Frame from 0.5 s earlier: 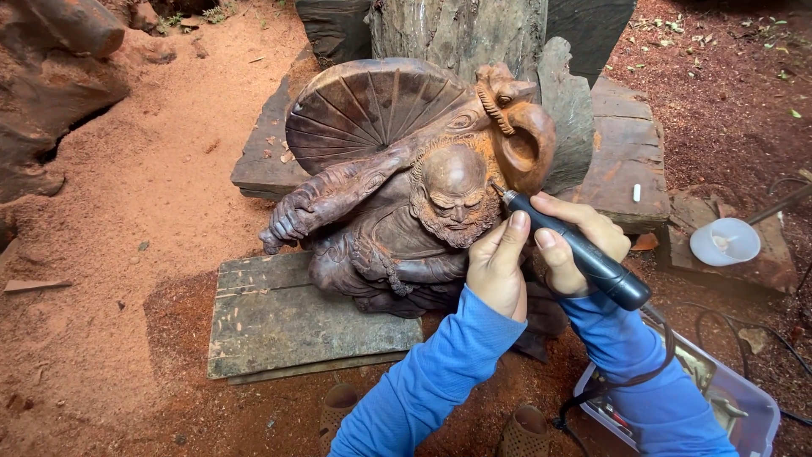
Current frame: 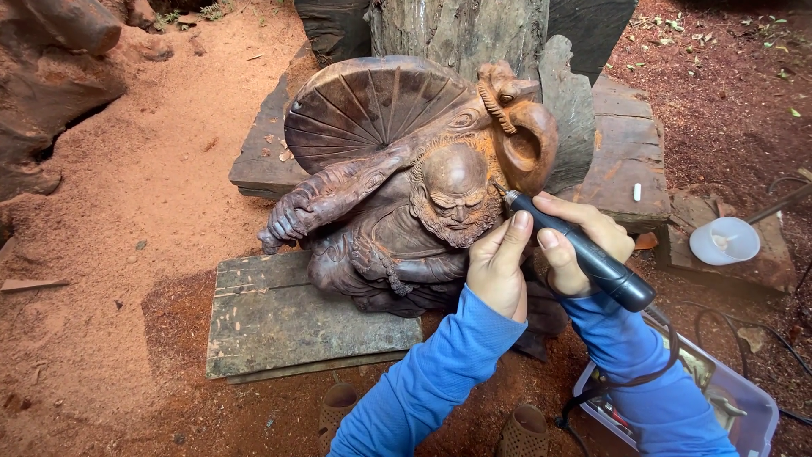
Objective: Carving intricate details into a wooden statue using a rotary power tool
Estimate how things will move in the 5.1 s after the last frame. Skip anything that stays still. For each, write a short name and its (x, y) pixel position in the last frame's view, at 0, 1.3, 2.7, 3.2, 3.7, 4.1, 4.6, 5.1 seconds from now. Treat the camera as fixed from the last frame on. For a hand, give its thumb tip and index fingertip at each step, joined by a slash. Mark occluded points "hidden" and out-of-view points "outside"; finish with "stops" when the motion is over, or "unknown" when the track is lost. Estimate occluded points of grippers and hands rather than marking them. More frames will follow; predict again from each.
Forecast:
black rotary carving tool: (581, 251) (577, 250) (531, 272) (530, 271) (529, 271) (529, 271) (528, 270) (549, 279)
left hand: (529, 211)/(541, 205) (527, 210)/(539, 199) (501, 217)/(516, 240) (503, 211)/(514, 240) (506, 209)/(519, 230) (507, 209)/(520, 231) (509, 208)/(520, 232) (520, 234)/(526, 249)
right hand: (544, 232)/(541, 204) (544, 232)/(541, 202) (496, 252)/(511, 220) (494, 254)/(510, 219) (494, 252)/(509, 220) (494, 251)/(510, 220) (495, 252)/(510, 219) (506, 262)/(523, 227)

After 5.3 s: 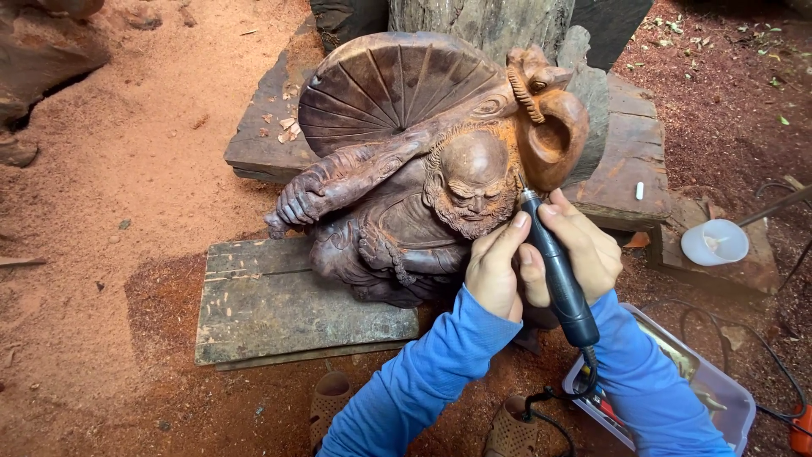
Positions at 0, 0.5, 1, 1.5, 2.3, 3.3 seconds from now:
left hand: (526, 222)/(537, 236) (525, 219)/(535, 232) (526, 204)/(539, 222) (527, 202)/(539, 223) (523, 209)/(531, 235) (521, 212)/(532, 228)

